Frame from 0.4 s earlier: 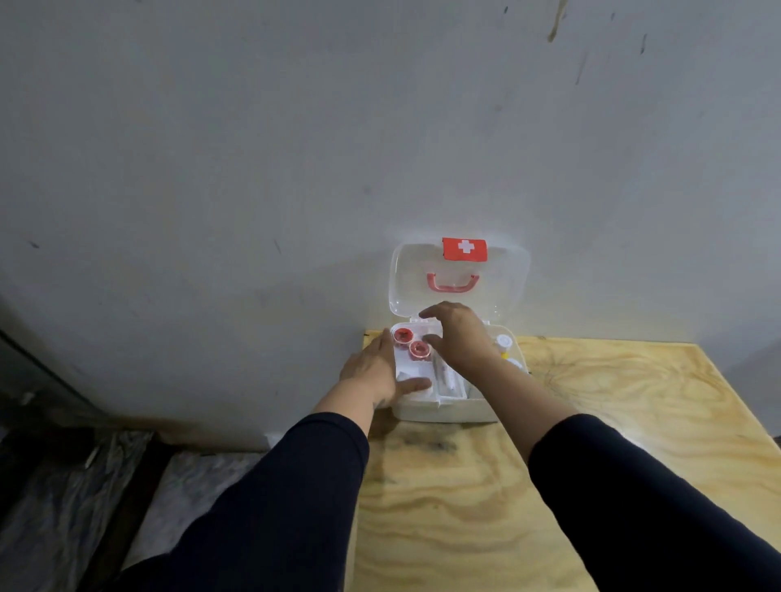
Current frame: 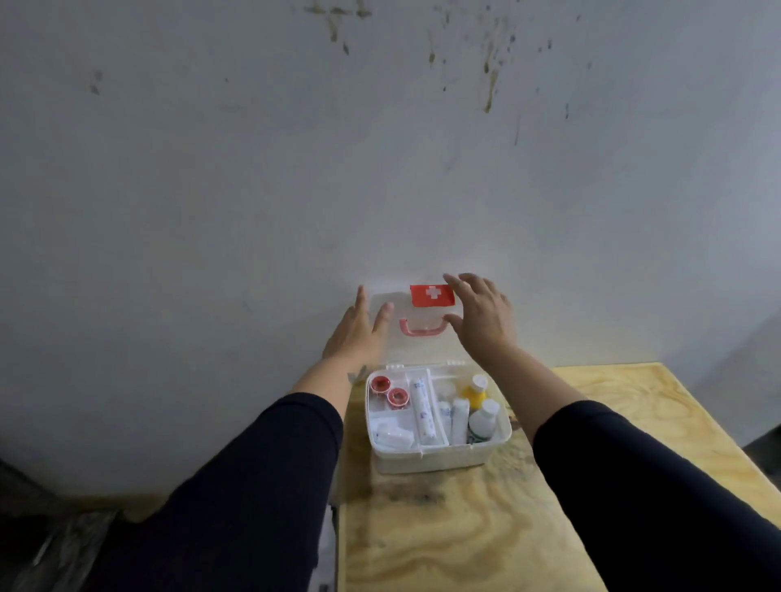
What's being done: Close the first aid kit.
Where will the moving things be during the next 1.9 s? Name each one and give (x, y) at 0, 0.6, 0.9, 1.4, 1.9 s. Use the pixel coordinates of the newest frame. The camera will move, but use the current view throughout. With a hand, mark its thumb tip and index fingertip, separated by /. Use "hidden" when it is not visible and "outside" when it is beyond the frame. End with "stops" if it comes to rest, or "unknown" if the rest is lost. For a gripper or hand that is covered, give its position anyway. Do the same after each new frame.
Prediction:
clear first aid kit lid with red handle and latch: (426, 322) (440, 361) (443, 403) (438, 402) (430, 376)
left hand: (390, 302)/(360, 282) (416, 383)/(387, 339) (428, 450)/(395, 399) (437, 436)/(418, 381) (422, 407)/(410, 358)
right hand: (446, 314)/(449, 273) (472, 385)/(471, 354) (473, 469)/(472, 436) (461, 440)/(462, 389) (451, 414)/(451, 366)

